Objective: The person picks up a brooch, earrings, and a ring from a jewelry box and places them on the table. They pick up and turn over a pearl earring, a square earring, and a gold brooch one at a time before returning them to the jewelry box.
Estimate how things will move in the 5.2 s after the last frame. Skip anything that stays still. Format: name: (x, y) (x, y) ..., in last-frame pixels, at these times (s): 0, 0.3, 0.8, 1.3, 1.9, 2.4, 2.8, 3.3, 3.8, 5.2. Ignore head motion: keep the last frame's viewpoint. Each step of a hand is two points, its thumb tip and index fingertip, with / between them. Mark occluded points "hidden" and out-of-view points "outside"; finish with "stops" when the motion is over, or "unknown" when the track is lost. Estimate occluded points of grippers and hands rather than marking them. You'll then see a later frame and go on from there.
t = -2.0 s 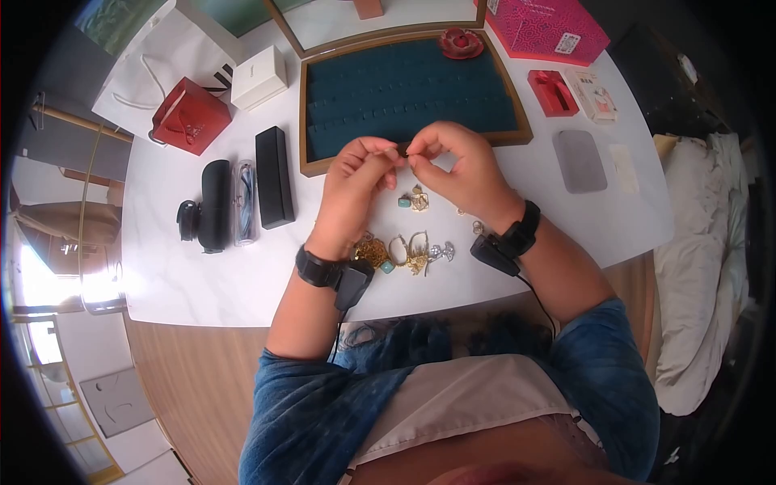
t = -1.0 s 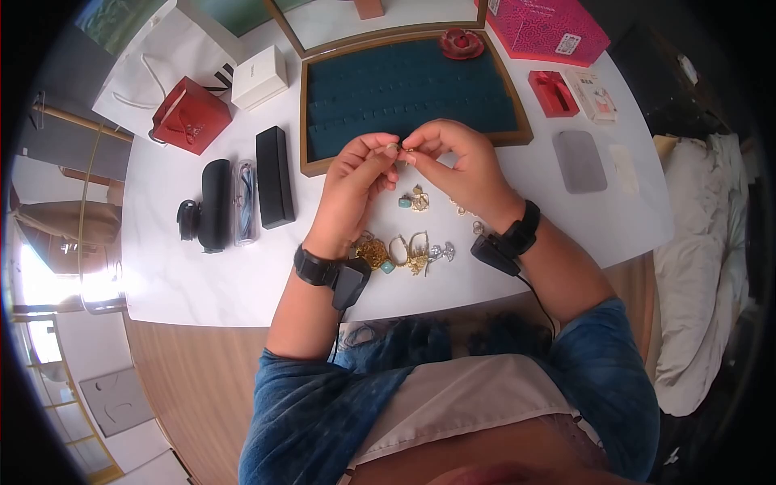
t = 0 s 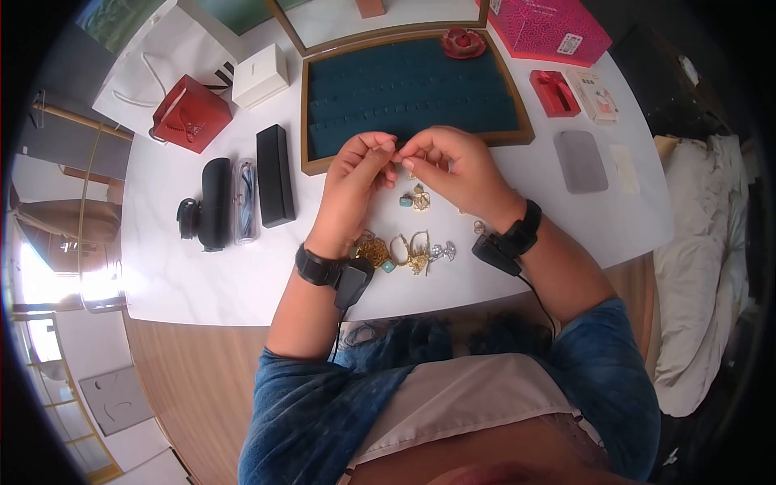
square gold-rimmed drop earring: (410, 172) (408, 175) hidden hidden hidden (407, 174) (406, 172) (410, 158) (421, 145) (424, 146)
left hand: (383, 144)/(394, 140) (382, 142)/(390, 141) (380, 142)/(383, 142) (381, 142)/(385, 135) (379, 142)/(385, 136) (379, 142)/(386, 136) (383, 143)/(387, 136) (379, 139)/(385, 139) (369, 135)/(381, 141) (389, 146)/(390, 147)
right hand: (410, 166)/(405, 157) (409, 168)/(403, 158) (404, 185)/(400, 177) (403, 196)/(401, 190) (402, 188)/(400, 182) (409, 168)/(405, 159) (408, 166)/(406, 158) (414, 151)/(412, 144) (427, 136)/(424, 125) (430, 136)/(425, 128)

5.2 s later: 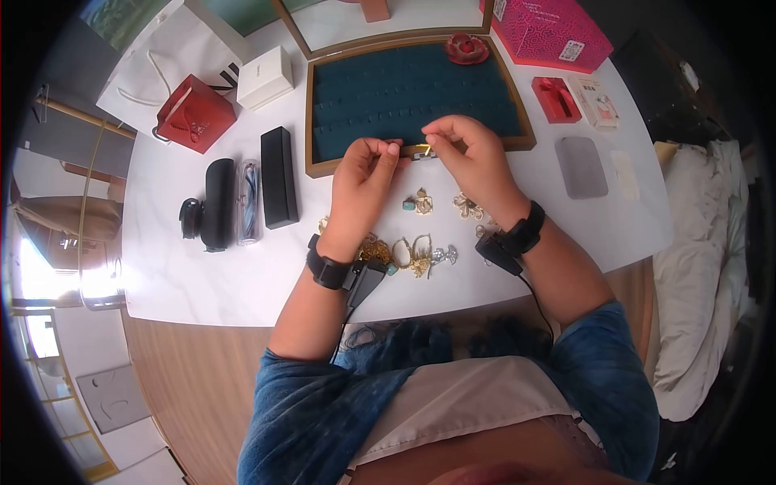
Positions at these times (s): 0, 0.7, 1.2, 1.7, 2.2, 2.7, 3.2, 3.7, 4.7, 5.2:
square gold-rimmed drop earring: (428, 150) (434, 150) (434, 151) (430, 153) (424, 155) (422, 157) (420, 158) (424, 155) (406, 133) (391, 142)
left hand: (393, 150)/(394, 151) (406, 157)/(403, 161) (411, 159)/(406, 158) (410, 156)/(407, 156) (410, 157)/(409, 154) (411, 158)/(411, 153) (413, 161)/(413, 155) (402, 155)/(410, 147) (311, 125)/(330, 124) (309, 126)/(326, 124)
right hand: (433, 140)/(429, 133) (437, 137)/(436, 130) (436, 140)/(434, 132) (433, 143)/(429, 135) (430, 145)/(425, 140) (429, 147)/(424, 141) (427, 150)/(423, 143) (430, 146)/(423, 139) (418, 114)/(414, 107) (406, 121)/(408, 116)

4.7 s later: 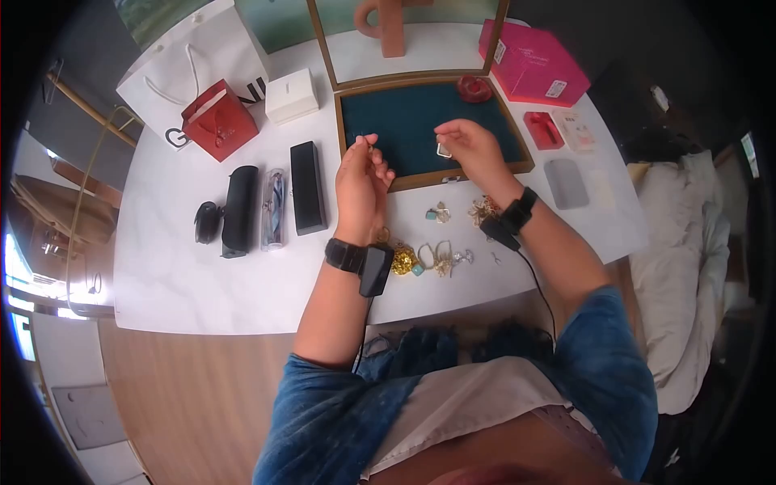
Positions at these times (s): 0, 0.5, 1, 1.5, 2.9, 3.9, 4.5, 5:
square gold-rimmed drop earring: (444, 149) (424, 158) (425, 160) (445, 178) stops
pearl earring: hidden hidden hidden hidden (409, 182) (430, 167) (437, 169) (445, 165)
left hand: (360, 137)/(374, 139) (355, 138)/(369, 138) (358, 139)/(372, 138) (402, 148)/(404, 150) (416, 184)/(414, 177) (439, 168)/(431, 160) (443, 175)/(434, 167) (442, 177)/(440, 163)
right hand: (441, 138)/(436, 133) (427, 145)/(428, 141) (431, 143)/(431, 142) (453, 160)/(450, 161) (453, 189)/(460, 188) (456, 179)/(456, 181) (448, 160)/(442, 164) (443, 171)/(437, 164)

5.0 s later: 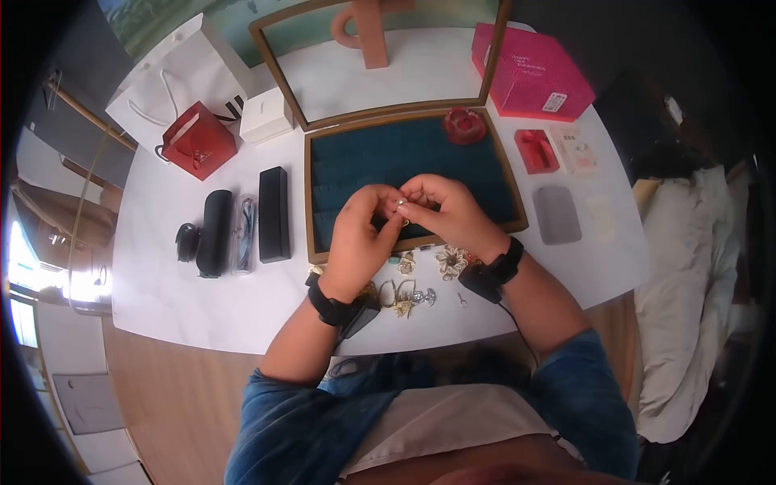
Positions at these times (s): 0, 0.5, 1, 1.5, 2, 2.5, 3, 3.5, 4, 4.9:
pearl earring: (401, 202) (401, 196) (403, 194) (464, 155) stops
right hand: (401, 209)/(397, 199) (406, 202)/(393, 188) (405, 199)/(397, 186) (466, 160)/(465, 149) (468, 160)/(464, 154) (451, 165)/(449, 153) (419, 199)/(414, 193) (419, 196)/(413, 191) (418, 208)/(415, 204) (421, 203)/(415, 199)

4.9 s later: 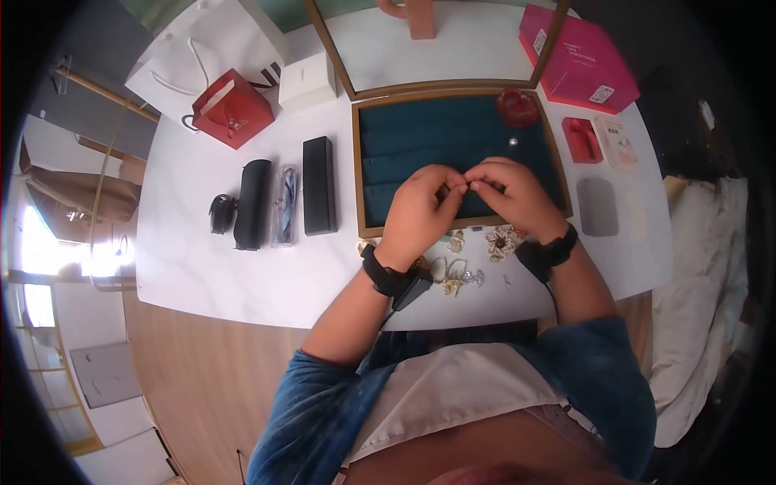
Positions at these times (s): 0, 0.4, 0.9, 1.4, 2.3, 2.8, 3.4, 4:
left hand: (459, 189)/(458, 184) (459, 195)/(461, 189) (465, 252)/(460, 247) (473, 256)/(470, 250) (396, 158)/(386, 156) (380, 150)/(371, 150) (479, 204)/(471, 192) (385, 164)/(386, 154)
right hand: (477, 184)/(470, 180) (476, 183)/(470, 179) (478, 185)/(471, 180) (477, 180)/(470, 176) (483, 186)/(476, 184) (482, 185)/(475, 183) (479, 200)/(470, 194) (477, 196)/(473, 193)

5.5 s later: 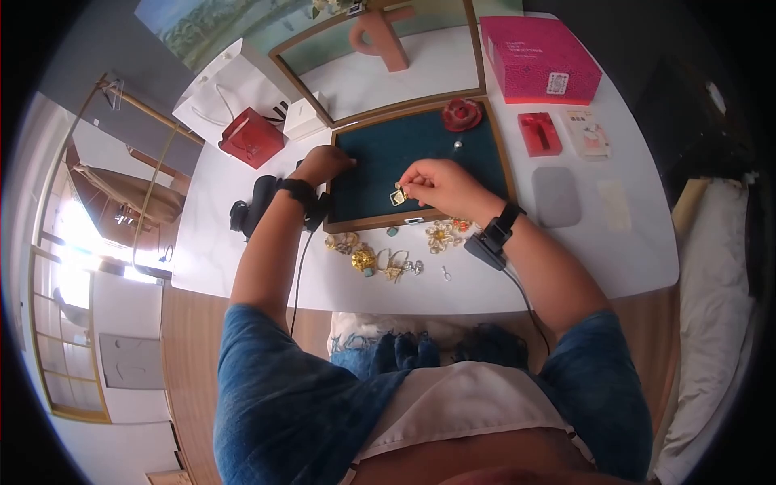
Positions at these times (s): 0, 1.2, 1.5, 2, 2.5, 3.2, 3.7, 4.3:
left hand: (352, 163)/(345, 164) (358, 192)/(359, 173) (398, 212)/(397, 200) (352, 175)/(352, 174) (352, 165)/(349, 165) (355, 166)/(353, 163) (353, 180)/(354, 172) (348, 182)/(349, 177)

